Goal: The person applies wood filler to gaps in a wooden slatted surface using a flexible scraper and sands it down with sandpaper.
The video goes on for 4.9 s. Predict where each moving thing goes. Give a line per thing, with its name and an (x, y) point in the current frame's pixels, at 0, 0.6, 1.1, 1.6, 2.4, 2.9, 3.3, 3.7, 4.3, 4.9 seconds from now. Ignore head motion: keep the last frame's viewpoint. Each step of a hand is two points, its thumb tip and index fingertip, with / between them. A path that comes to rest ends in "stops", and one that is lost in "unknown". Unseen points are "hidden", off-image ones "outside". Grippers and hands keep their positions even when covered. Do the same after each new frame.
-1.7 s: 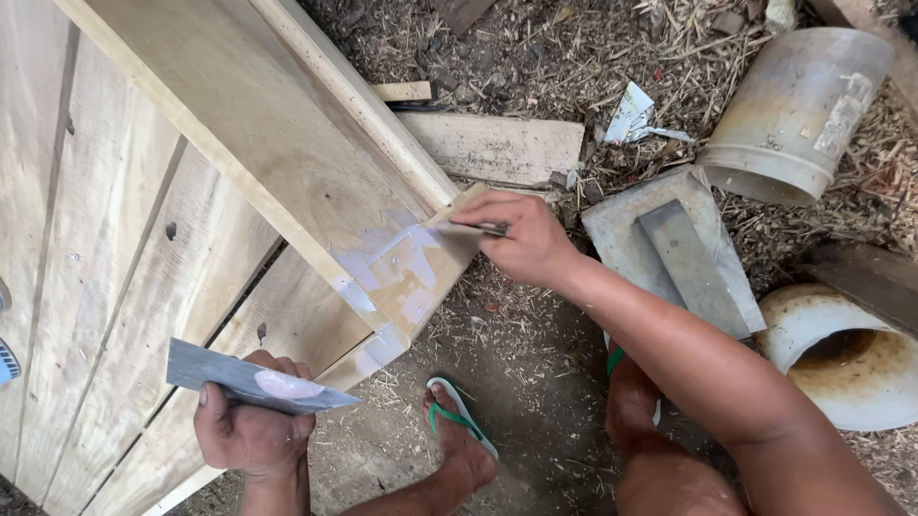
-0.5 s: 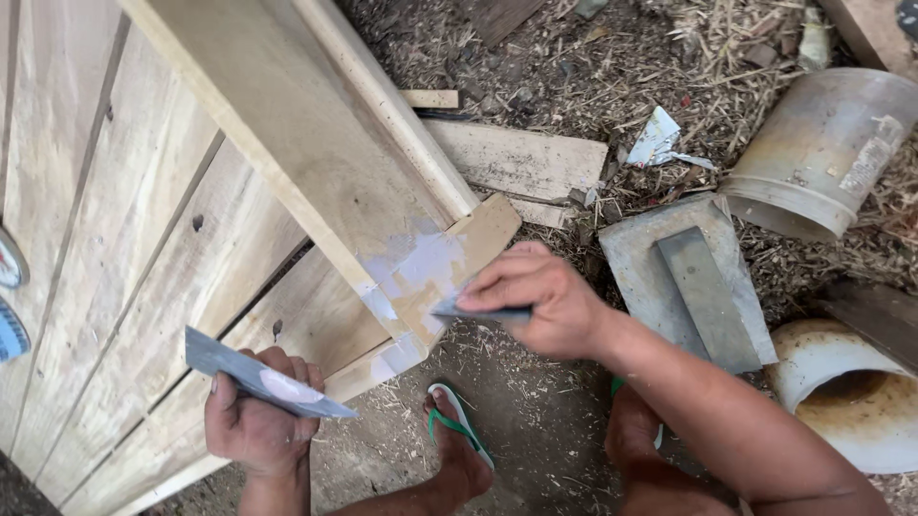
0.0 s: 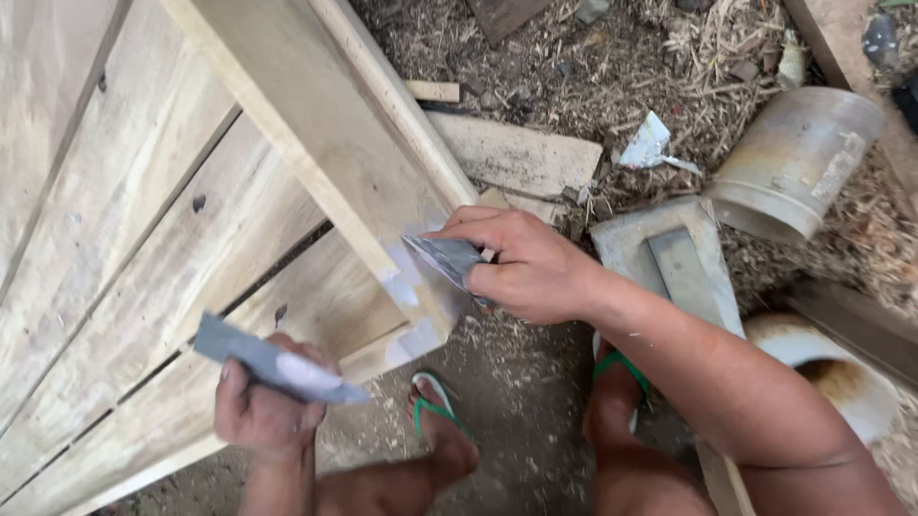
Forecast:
large metal scraper with pink filler blob: (270, 363) (202, 504) outside outside (233, 357) (205, 348) (211, 346) (213, 347) (211, 356) outside
small flexible metal scraper: (449, 259) outside hidden outside outside (294, 444) (259, 428) (274, 407) (273, 422) outside
left hand: (223, 368)/(286, 361) outside/(148, 440) outside outside (215, 308)/(237, 336) (176, 318)/(231, 345) (182, 320)/(234, 349) (184, 322)/(234, 346) (179, 339)/(244, 338) outside
right hand: (482, 281)/(434, 254) outside unknown

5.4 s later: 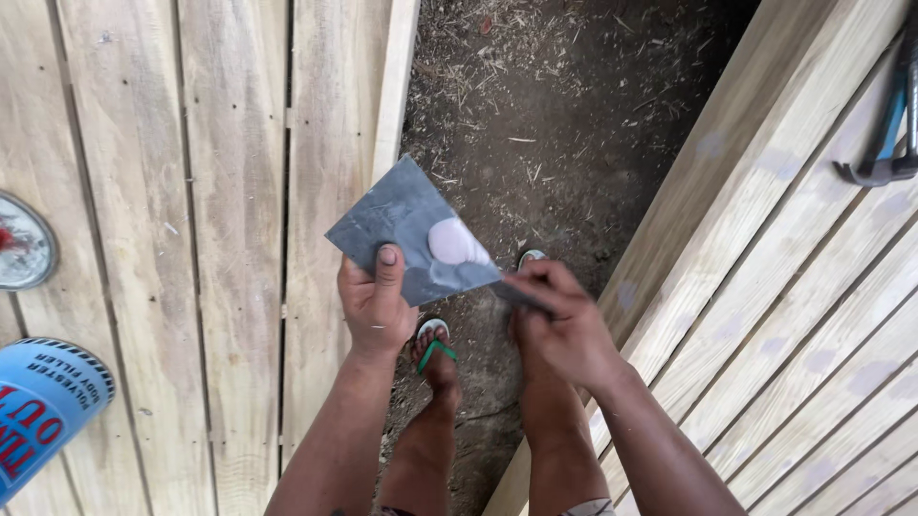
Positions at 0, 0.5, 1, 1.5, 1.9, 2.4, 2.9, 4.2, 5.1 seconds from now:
large metal scraper with pink filler blob: (410, 235) (546, 237) (452, 211) (329, 127) (312, 101) (314, 98) (314, 96) (298, 96) (285, 106)
small flexible metal scraper: (522, 297) (577, 170) (562, 261) (449, 188) (414, 183) (411, 206) (400, 223) (433, 207) (418, 223)
left hand: (387, 251)/(392, 221) (515, 237)/(527, 196) (430, 235)/(438, 201) (303, 133)/(293, 85) (288, 119)/(290, 83) (286, 117)/(290, 79) (288, 115)/(288, 76) (272, 124)/(279, 80) (259, 130)/(270, 86)
right hand: (543, 312)/(516, 279) (578, 189)/(565, 135) (542, 287)/(526, 279) (444, 195)/(436, 186) (409, 193)/(406, 178) (405, 217)/(402, 203) (402, 230)/(398, 221) (435, 215)/(433, 199) (421, 219)/(414, 200)

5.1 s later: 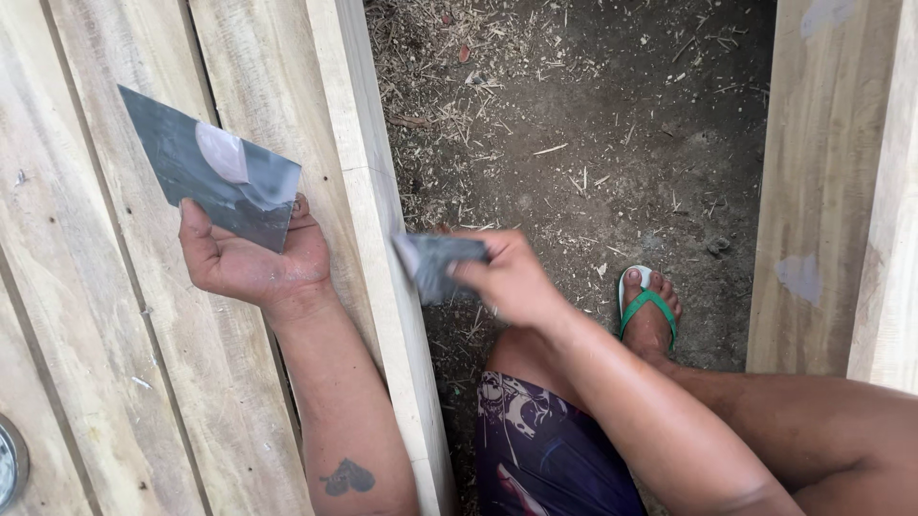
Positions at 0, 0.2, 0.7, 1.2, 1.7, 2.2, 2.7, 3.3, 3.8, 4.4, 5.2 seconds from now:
large metal scraper with pink filler blob: (214, 168) (197, 166) (208, 154) (247, 167) (233, 202) (109, 301) (121, 275) (123, 273) (123, 265) (119, 297) (115, 302)
small flexible metal scraper: (442, 267) (426, 154) (450, 318) (454, 191) (456, 213) (303, 239) (259, 152) (296, 169) (343, 187) (365, 187) (320, 166)
left hand: (180, 204)/(192, 152) (176, 204)/(191, 152) (178, 199)/(193, 141) (225, 215)/(200, 146) (210, 246)/(203, 173) (91, 323)/(73, 295) (112, 315)/(113, 283) (108, 312)/(114, 276) (115, 308)/(124, 269) (97, 326)/(93, 284) (97, 335)/(94, 294)
right hand: (444, 260)/(426, 239) (439, 176)/(411, 151) (462, 317)/(433, 300) (474, 236)/(426, 164) (505, 258)/(398, 224) (333, 223)/(268, 239) (306, 166)/(258, 183) (308, 153)/(285, 185) (308, 155)/(335, 160) (287, 133)/(315, 131) (271, 123)/(298, 136)

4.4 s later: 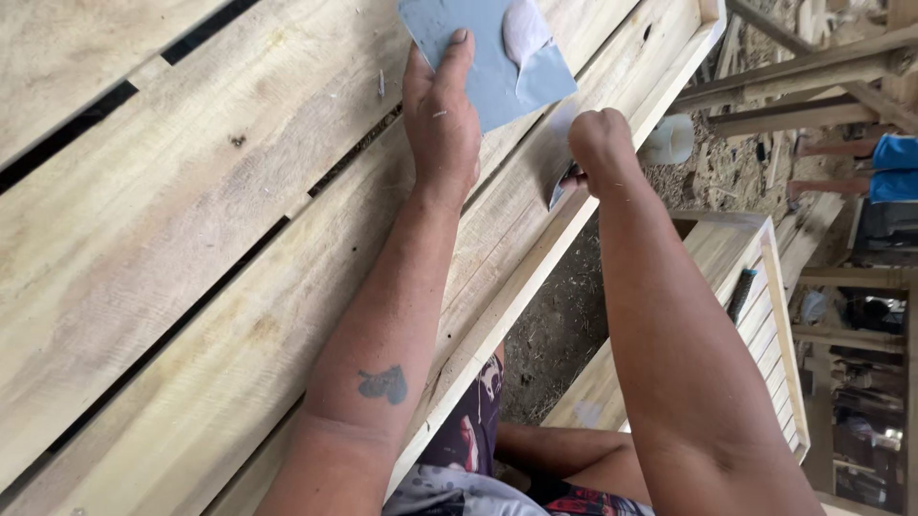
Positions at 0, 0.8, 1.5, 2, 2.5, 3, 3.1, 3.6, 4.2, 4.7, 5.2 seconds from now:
large metal scraper with pink filler blob: (491, 50) (475, 41) (558, 63) (578, 87) (588, 87) (514, 47) (511, 50) (511, 43) (500, 42) (502, 27) (532, 26)
small flexible metal scraper: (562, 183) (564, 148) (708, 158) (716, 143) (637, 152) (604, 157) (587, 166) (580, 166) (565, 215) (547, 237) (573, 252)
left hand: (461, 35)/outside (443, 33)/outside (525, 65)/(538, 46) (550, 87)/(562, 69) (563, 99)/(567, 74) (484, 52)/(478, 4) (488, 52)/(483, 7) (486, 44)/outside (473, 43)/outside (469, 29)/outside (502, 30)/outside
right hand: (590, 124)/(582, 135) (595, 113)/(580, 127) (697, 186)/(730, 134) (712, 184)/(686, 156) (641, 191)/(620, 155) (603, 180)/(574, 174) (591, 190)/(565, 181) (585, 191)/(557, 188) (571, 237)/(540, 239) (555, 264)/(514, 260) (593, 277)/(579, 268)

